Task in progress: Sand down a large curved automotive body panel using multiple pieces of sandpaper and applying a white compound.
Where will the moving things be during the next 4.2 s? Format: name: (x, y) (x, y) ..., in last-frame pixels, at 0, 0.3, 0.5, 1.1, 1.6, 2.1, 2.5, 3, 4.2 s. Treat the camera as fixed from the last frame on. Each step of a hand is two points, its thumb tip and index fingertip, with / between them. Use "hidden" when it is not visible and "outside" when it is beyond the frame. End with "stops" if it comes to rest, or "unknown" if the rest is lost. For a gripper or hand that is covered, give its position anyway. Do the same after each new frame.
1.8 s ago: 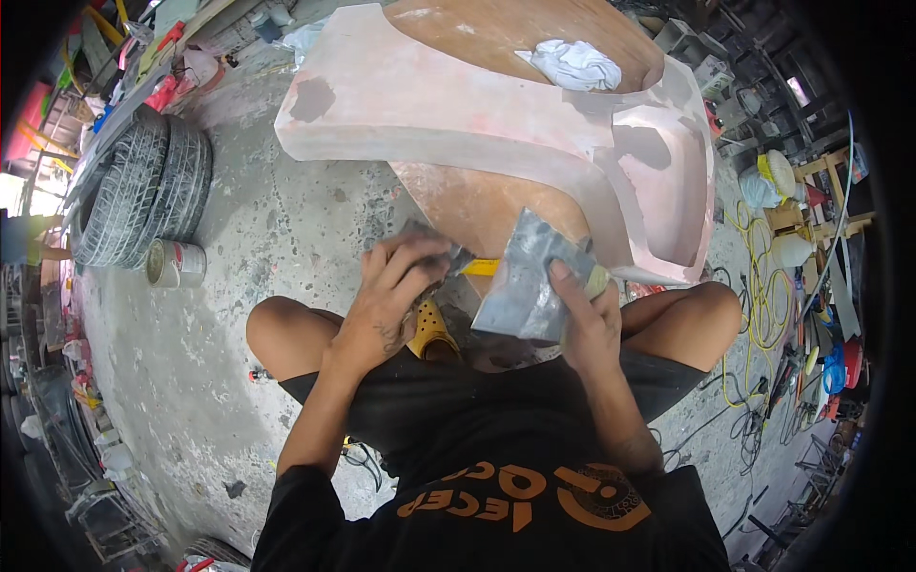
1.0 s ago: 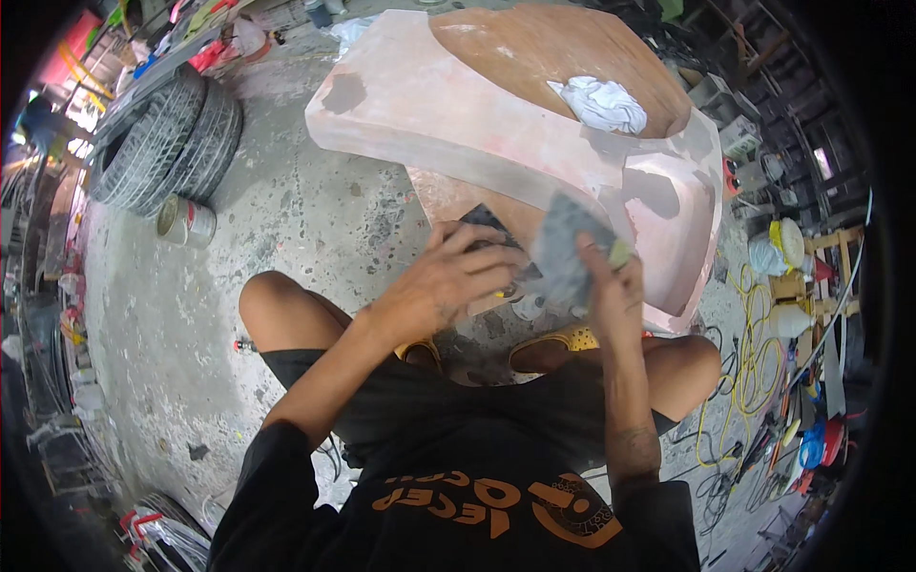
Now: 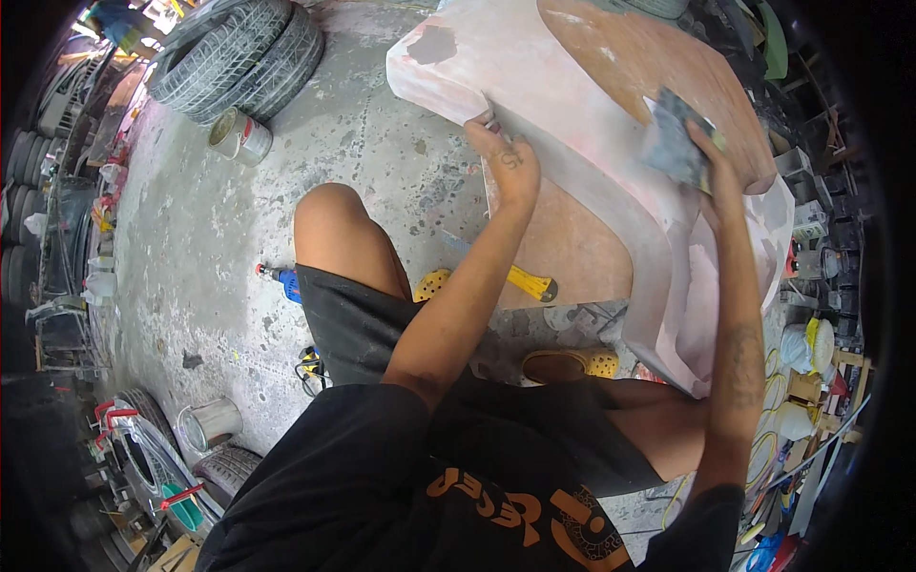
dark metal putty spreader: (491, 122) (522, 126) (539, 139) (491, 121) (592, 165) (605, 261) (598, 196) (622, 246) (540, 136)
wide silver metal putty spreader: (680, 140) (752, 232) (769, 237) (766, 239) (772, 241) (680, 218) (692, 229) (700, 241) (643, 135)
left hand: (516, 142)/(490, 114) (545, 159)/(517, 125) (559, 171)/(531, 133) (502, 143)/(483, 118) (602, 200)/(589, 161) (591, 263)/(634, 240) (556, 230)/(603, 177) (577, 255)/(640, 255) (545, 158)/(529, 131)
right hand: (690, 126)/(680, 123) (769, 223)/(759, 207) (786, 231)/(777, 212) (790, 236)/(779, 217) (793, 231)/(780, 211) (700, 207)/(681, 208) (717, 219)/(689, 223) (722, 233)/(694, 222) (651, 122)/(642, 120)

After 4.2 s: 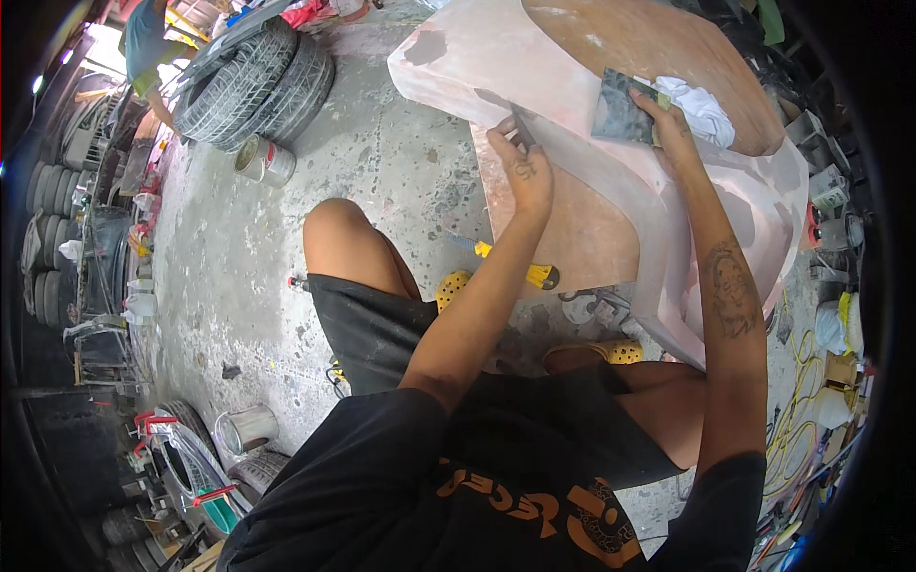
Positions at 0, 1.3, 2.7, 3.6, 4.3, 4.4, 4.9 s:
dark metal putty spreader: (522, 127) (570, 144) (525, 123) (516, 127) (487, 227) (515, 241) (499, 245)
wide silver metal putty spreader: (627, 109) (628, 105) (630, 105) (628, 104) (607, 156) (598, 182) (568, 269)
left hand: (531, 148)/(511, 124) (581, 182)/(559, 136) (544, 154)/(520, 118) (543, 159)/(513, 120) (503, 233)/(501, 188) (522, 259)/(527, 223) (477, 293)/(493, 283)
right hand: (631, 93)/(624, 93) (638, 90)/(629, 88) (637, 89)/(628, 84) (637, 87)/(627, 85) (615, 138)/(614, 133) (608, 169)/(611, 160) (590, 257)/(601, 238)

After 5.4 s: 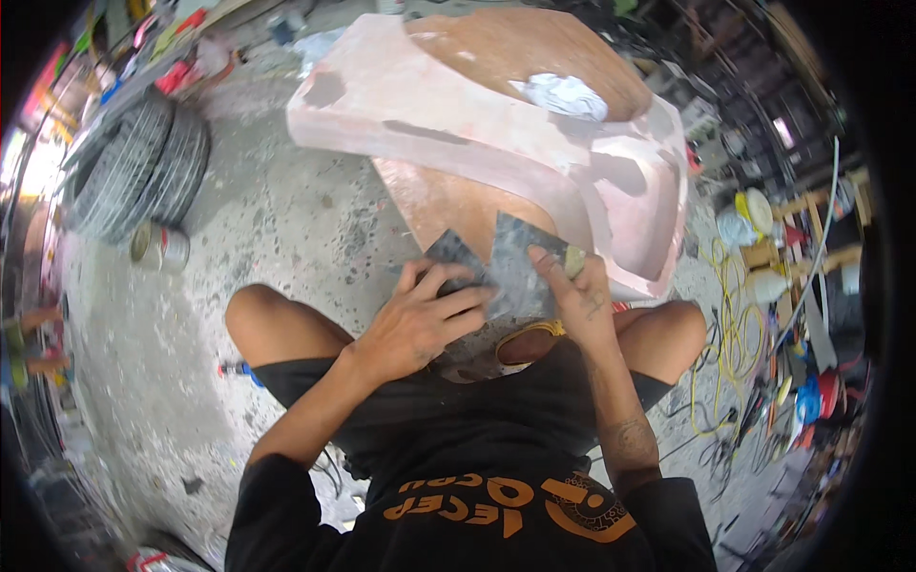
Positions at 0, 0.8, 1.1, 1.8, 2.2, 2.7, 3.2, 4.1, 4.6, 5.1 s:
dark metal putty spreader: (457, 265) (495, 306) (475, 297) (464, 261) (459, 264) (454, 292) (403, 292) (433, 207) (476, 146) (499, 160)
wide silver metal putty spreader: (531, 266) (569, 296) (571, 284) (525, 277) (528, 273) (503, 276) (533, 264) (715, 266) (631, 308) (636, 289)
left hand: (454, 325)/(474, 317) (481, 337)/(491, 295) (446, 317)/(484, 288) (458, 283)/(437, 243) (471, 289)/(460, 252) (470, 320)/(467, 278) (408, 296)/(426, 267) (435, 212)/(421, 196) (482, 147)/(463, 126) (516, 176)/(507, 173)
right hand: (537, 257)/(539, 276) (587, 288)/(573, 295) (582, 282)/(583, 285) (554, 263)/(541, 267) (540, 256)/(540, 287) (515, 258)/(517, 270) (542, 257)/(527, 256) (724, 275)/(717, 259) (649, 311)/(640, 287) (652, 291)/(641, 272)

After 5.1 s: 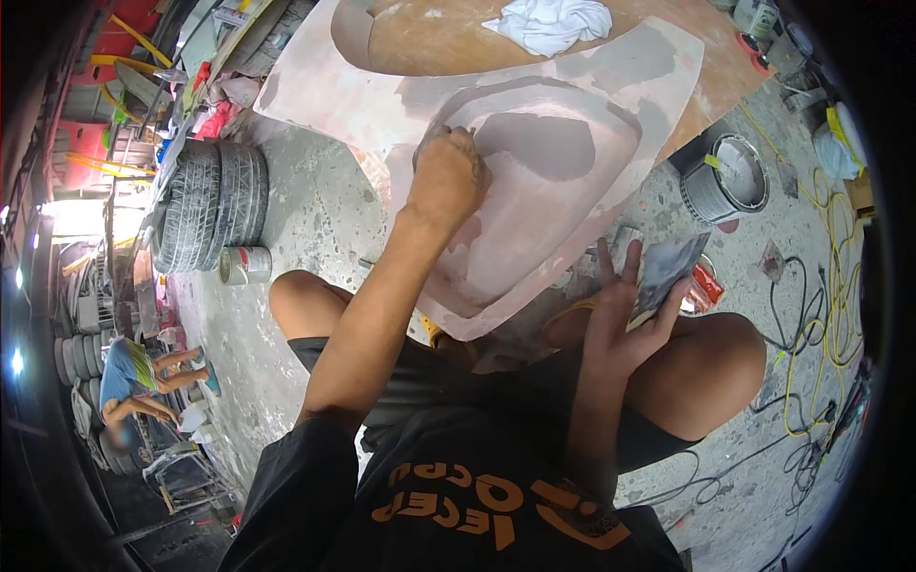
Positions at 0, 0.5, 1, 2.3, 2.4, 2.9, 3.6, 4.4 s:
dark metal putty spreader: (447, 140) (474, 135) (501, 137) (427, 307) (410, 357) (412, 359) (359, 282) (422, 348)
wide silver metal putty spreader: (667, 276) (659, 280) (649, 298) (557, 306) (533, 333) (474, 363) (616, 261) (505, 345)
left hand: (472, 151)/(465, 150) (490, 159)/(479, 154) (506, 159)/(495, 154) (399, 333)/(415, 290) (406, 370)/(425, 329) (406, 383)/(412, 358) (360, 290)/(352, 266) (423, 349)/(425, 316)
right hand: (685, 283)/(681, 247) (617, 283)/(696, 270) (606, 304)/(680, 284) (592, 311)/(602, 276) (544, 337)/(552, 304) (479, 367)/(486, 344) (644, 236)/(630, 235) (499, 327)/(515, 295)

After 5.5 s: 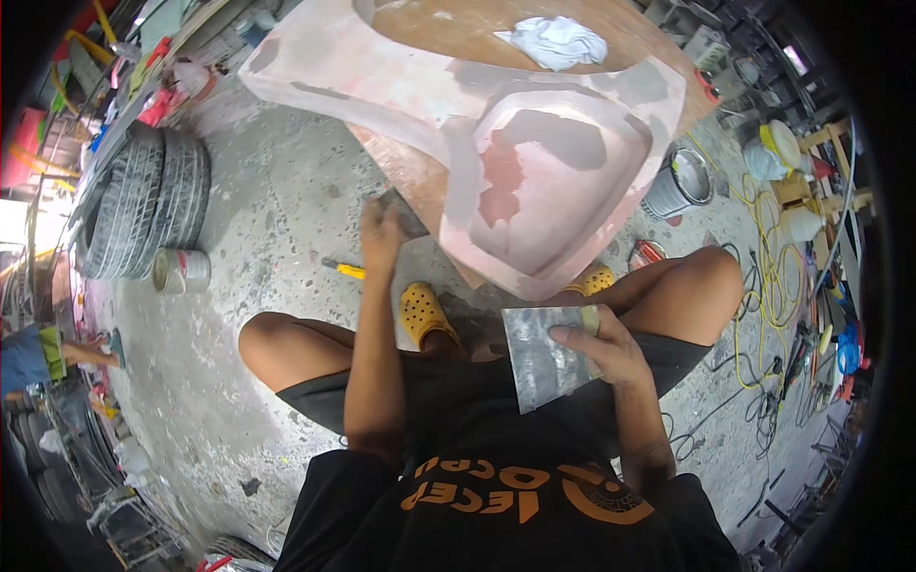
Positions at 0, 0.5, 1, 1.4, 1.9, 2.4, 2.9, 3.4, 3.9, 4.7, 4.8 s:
dark metal putty spreader: (399, 217) (330, 247) (454, 310) (303, 237) (303, 234) (305, 228) (305, 233) (300, 242) (288, 237) (272, 229) (276, 216)
wide silver metal putty spreader: (548, 353) (610, 308) (507, 243) (284, 185) (280, 184) (283, 180) (282, 185) (276, 195) (266, 182) (262, 176) (264, 163)
left hand: (390, 206)/(385, 202) (325, 253)/(306, 230) (457, 324)/(441, 305) (290, 224)/(293, 203) (293, 227)/(290, 200) (296, 221)/(296, 198) (297, 228)/(292, 197) (289, 234)/(287, 205) (278, 239)/(281, 206) (269, 229)/(270, 202) (279, 224)/(281, 194)
right hand: (558, 334)/(548, 332) (625, 300)/(617, 283) (525, 274)/(520, 258) (618, 170)/(585, 133) (603, 173)/(572, 146) (599, 168)/(570, 143) (553, 150)/(547, 118) (535, 153)/(527, 124) (518, 186)/(512, 145) (606, 299)/(610, 264) (572, 315)/(579, 268)

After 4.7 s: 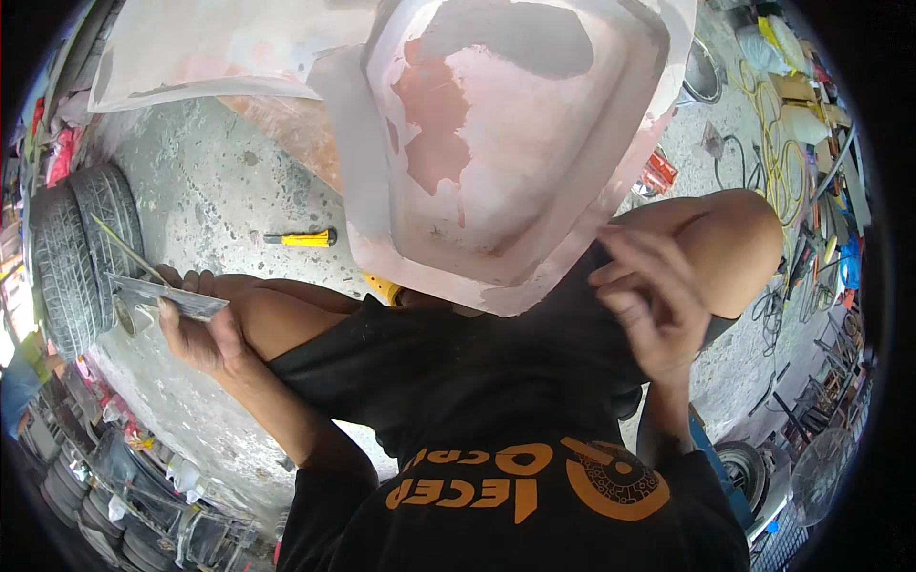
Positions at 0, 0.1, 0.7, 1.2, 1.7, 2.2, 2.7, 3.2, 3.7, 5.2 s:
dark metal putty spreader: (169, 299) (161, 292) (178, 338) (179, 353) (228, 315) (484, 344) (453, 347) (235, 321) (347, 239) (386, 248)
wide silver metal putty spreader: (129, 250) (118, 245) (111, 298) (108, 306) (186, 254) (547, 276) (708, 353) (643, 263) (605, 234) (544, 238)
large curved pink car body panel: (336, 21) (336, 21) (336, 21) (336, 21) (336, 21) (336, 21) (336, 21) (336, 21) outside outside
left hand: (164, 306)/(153, 267) (167, 302)/(155, 260) (146, 342)/(140, 305) (146, 279)/(149, 324) (192, 318)/(187, 263) (488, 354)/(488, 309) (442, 358)/(416, 291) (224, 327)/(218, 278) (316, 246)/(318, 174) (392, 263)/(393, 216)
right hand: (604, 295)/(609, 241) (557, 315)/(562, 256) (528, 331)/(524, 290) (545, 305)/(542, 267) (621, 246)/(621, 217) (602, 283)/(570, 247) (737, 348)/(728, 320) (679, 239)/(648, 197) (632, 208)/(595, 171) (562, 231)/(544, 217)

